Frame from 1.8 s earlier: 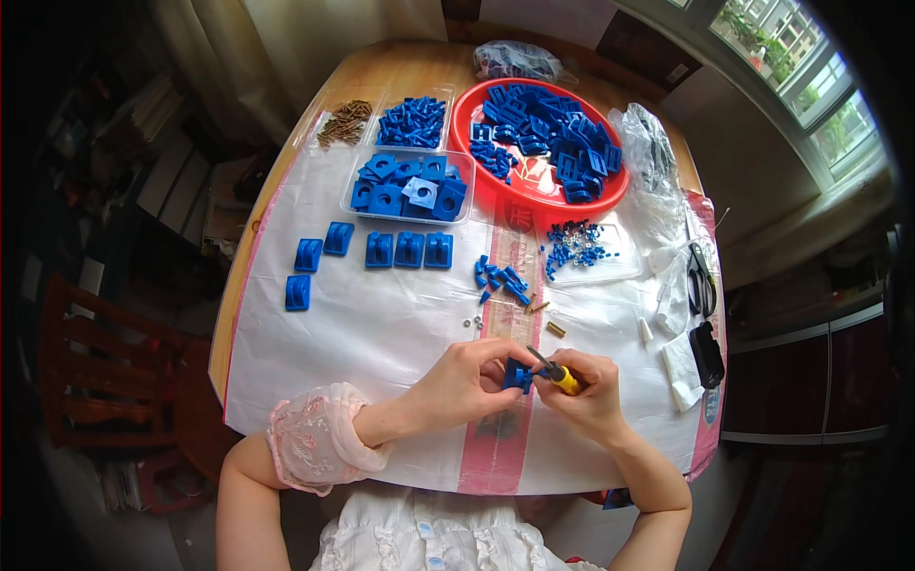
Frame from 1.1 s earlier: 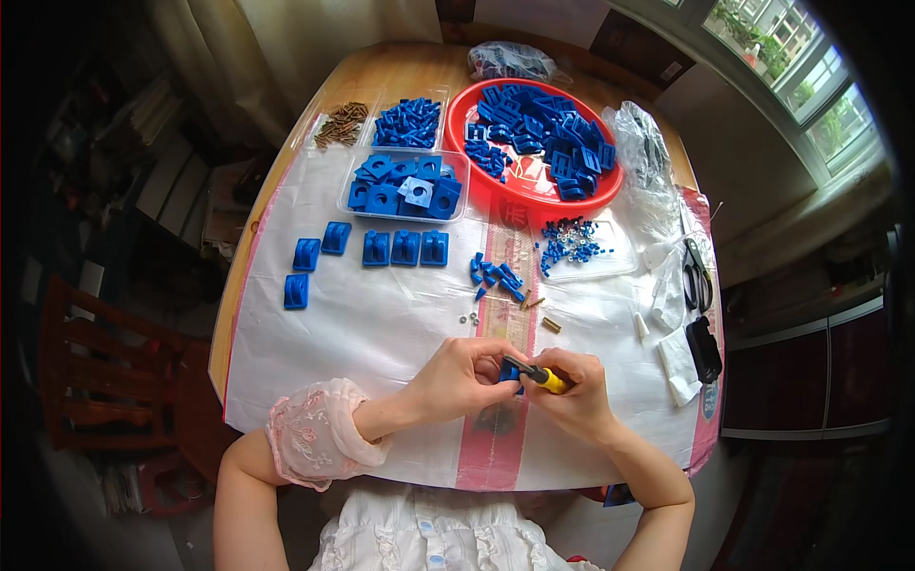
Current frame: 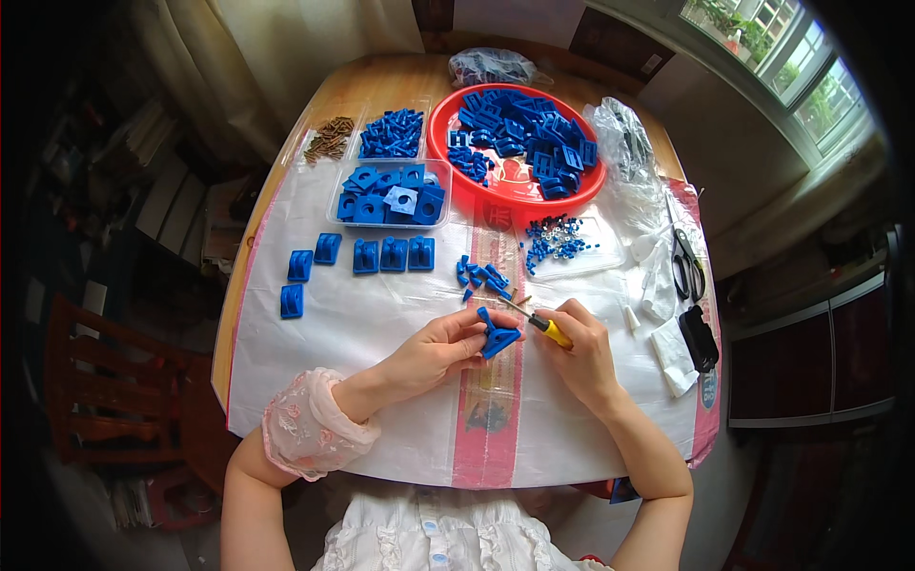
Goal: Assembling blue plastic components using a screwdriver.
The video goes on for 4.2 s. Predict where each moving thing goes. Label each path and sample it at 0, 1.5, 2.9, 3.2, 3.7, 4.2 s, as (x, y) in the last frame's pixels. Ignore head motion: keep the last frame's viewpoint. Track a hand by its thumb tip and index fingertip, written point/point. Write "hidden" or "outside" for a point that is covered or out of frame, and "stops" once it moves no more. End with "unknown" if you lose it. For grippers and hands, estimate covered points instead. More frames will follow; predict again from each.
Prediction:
yellow-handled screwdriver: (543, 325) (567, 313) (528, 349) (528, 348) (547, 343) (515, 375)
blue plastic base with lever: (497, 337) (500, 337) (501, 359) (501, 360) (492, 320) (467, 290)
brass pin: hidden (538, 338) hidden hidden (506, 379) hidden
left hand: (490, 336)/(514, 322) (492, 334)/(509, 319) (510, 363)/(514, 351) (512, 361)/(516, 353) (490, 322)/(490, 313) (453, 282)/(471, 271)
right hand: (547, 334)/(542, 315) (548, 331)/(551, 329) (516, 361)/(522, 354) (516, 362)/(522, 355) (523, 366)/(542, 356) (508, 386)/(529, 385)

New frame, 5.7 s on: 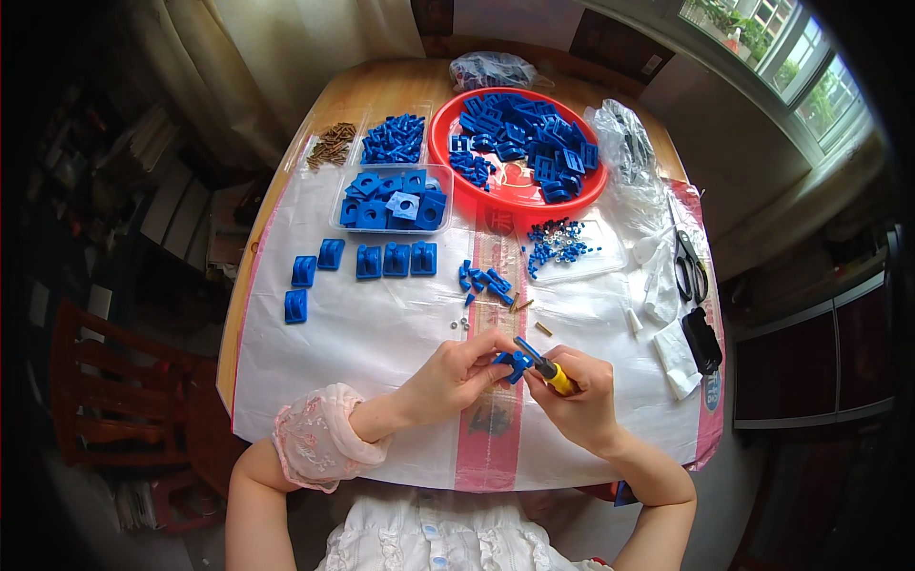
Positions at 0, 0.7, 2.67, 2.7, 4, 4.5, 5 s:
yellow-handled screwdriver: (549, 371) (553, 350) (557, 370) (565, 365) (552, 369) (540, 380) (531, 381)
blue plastic base with lever: (515, 363) (513, 362) (500, 349) (501, 349) (497, 360) (498, 366) (510, 372)
left hand: (506, 367)/(520, 355) (507, 361)/(516, 351) (496, 338)/(510, 337) (493, 335)/(510, 335) (494, 338)/(512, 346) (498, 347)/(508, 354) (508, 362)/(519, 356)
right hand: (528, 378)/(539, 378) (530, 368)/(538, 368) (534, 374)/(556, 382) (537, 368)/(562, 381) (528, 376)/(546, 383) (521, 385)/(542, 389) (514, 388)/(535, 381)

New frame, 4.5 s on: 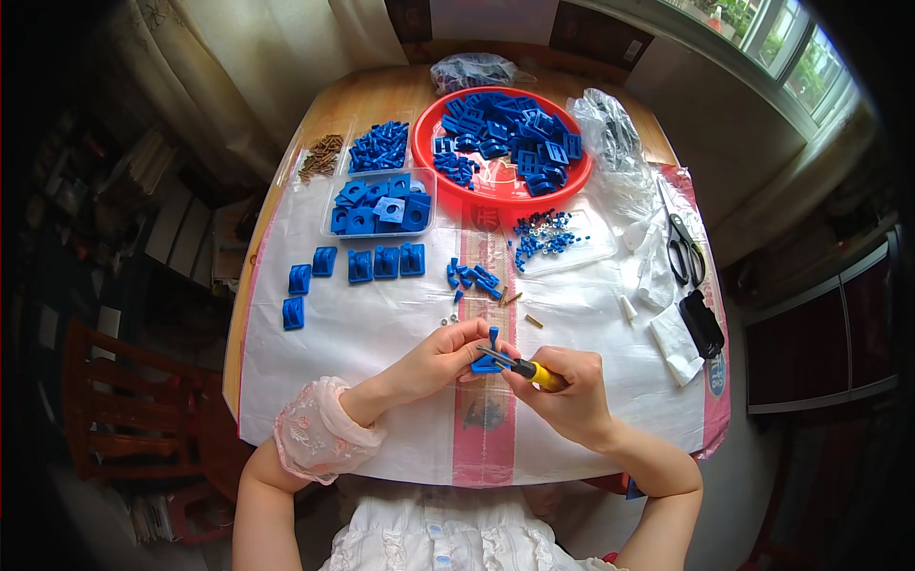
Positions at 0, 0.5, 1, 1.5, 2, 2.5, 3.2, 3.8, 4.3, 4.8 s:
yellow-handled screwdriver: (530, 371) (523, 374) (541, 332) (541, 336) (561, 324) (559, 325) (553, 339) (553, 342) (549, 340) (546, 340)
blue plastic base with lever: (489, 360) (501, 365) (503, 352) (503, 345) (519, 344) (518, 346) (512, 347) (511, 350) (507, 348) (502, 345)
small silver screw: (443, 321) (443, 321) (443, 321) (443, 321) (443, 321) hidden hidden hidden hidden (500, 351)
left hand: (488, 341)/(499, 348) (498, 356)/(509, 349) (501, 361)/(503, 340) (502, 371)/(501, 316) (440, 299)/(435, 297) (446, 324)/(443, 316) (495, 340)/(500, 339) (497, 347)/(503, 337) (500, 358)/(504, 337) (502, 366)/(501, 338)
right hand: (511, 377)/(533, 380) (506, 381)/(526, 372) (509, 356)/(519, 342) (513, 360)/(512, 338) (526, 351)/(525, 333) (526, 354)/(524, 336) (517, 360)/(520, 340) (516, 362)/(522, 351) (517, 358)/(520, 343) (516, 355)/(515, 342)

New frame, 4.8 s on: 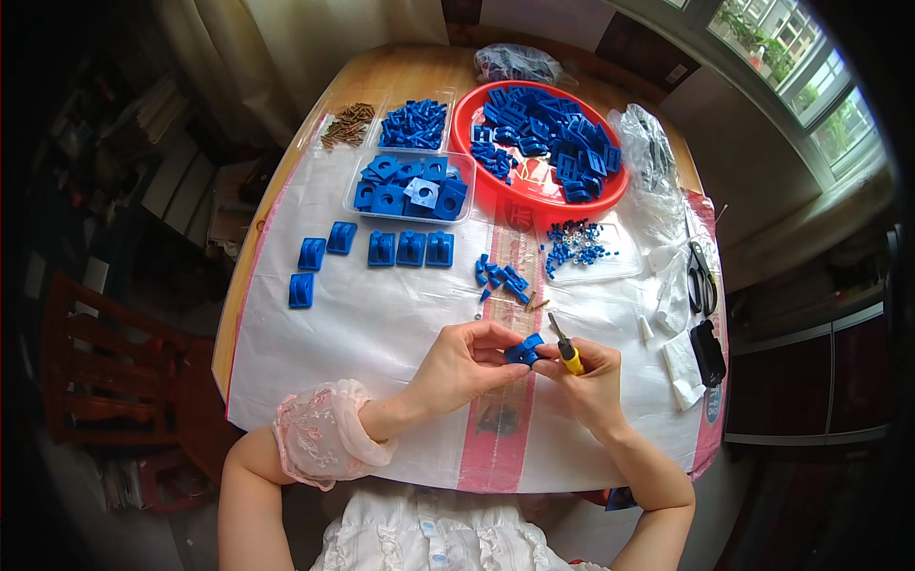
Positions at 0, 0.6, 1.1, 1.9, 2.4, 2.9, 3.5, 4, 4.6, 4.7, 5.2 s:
yellow-handled screwdriver: (568, 351) (578, 333) (551, 349) (548, 346) (543, 353) (540, 347) (539, 344) (534, 342) stops
blue plastic base with lever: (523, 351) (511, 308) (491, 291) (491, 296) (491, 295) (488, 291) (485, 287) stops
small silver screw: (520, 357) (512, 317) (498, 301) (499, 305) (499, 307) (497, 303) (492, 298) stops
left hand: (523, 373)/(523, 344) (501, 324)/(500, 306) (489, 306)/(484, 288) (491, 312)/(483, 291) (490, 313)/(483, 291) (486, 312)/(480, 287) stops
right hand: (536, 362)/(536, 349) (567, 356)/(585, 331) (558, 364)/(567, 345) (556, 362)/(566, 343) (540, 369)/(562, 354) (541, 363)/(554, 357) (546, 360)/(560, 351) (539, 368)/(558, 345) (542, 364)/(550, 344) (540, 367)/(552, 346) (548, 358)/(554, 346)

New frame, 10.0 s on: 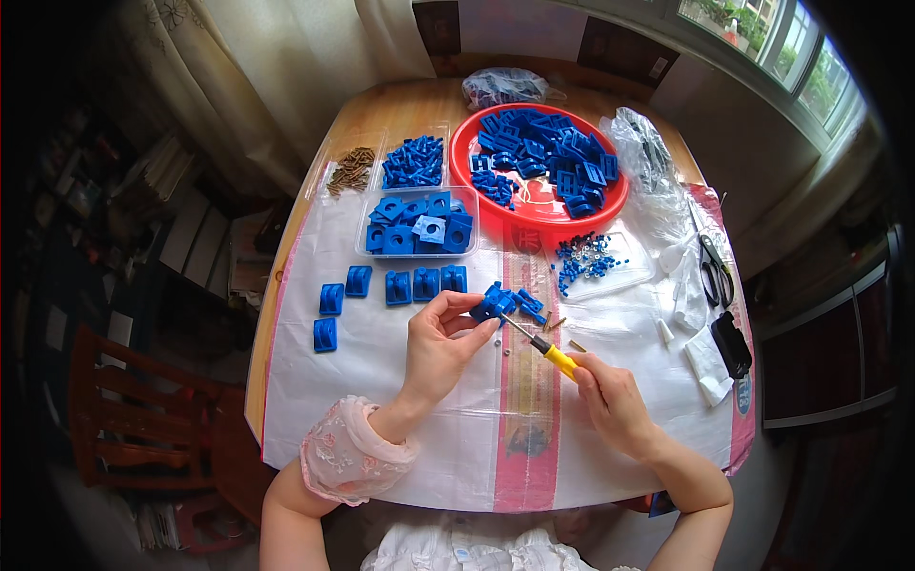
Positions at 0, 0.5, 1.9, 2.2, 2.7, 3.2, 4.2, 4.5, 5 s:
yellow-handled screwdriver: (546, 348) (547, 349) (561, 340) (559, 340) (563, 338) (560, 338) (559, 346) (561, 351) (555, 339)
left hand: (495, 323)/(483, 302) (495, 323)/(483, 302) (508, 334)/(501, 308) stops
right hand: (574, 371)/(572, 364) (570, 380)/(585, 367) (603, 354)/(608, 339) (609, 346)/(606, 345) (595, 353)/(601, 350) (595, 351)/(587, 351) (593, 356)/(592, 364) (597, 351)/(592, 369) (580, 366)/(591, 347)

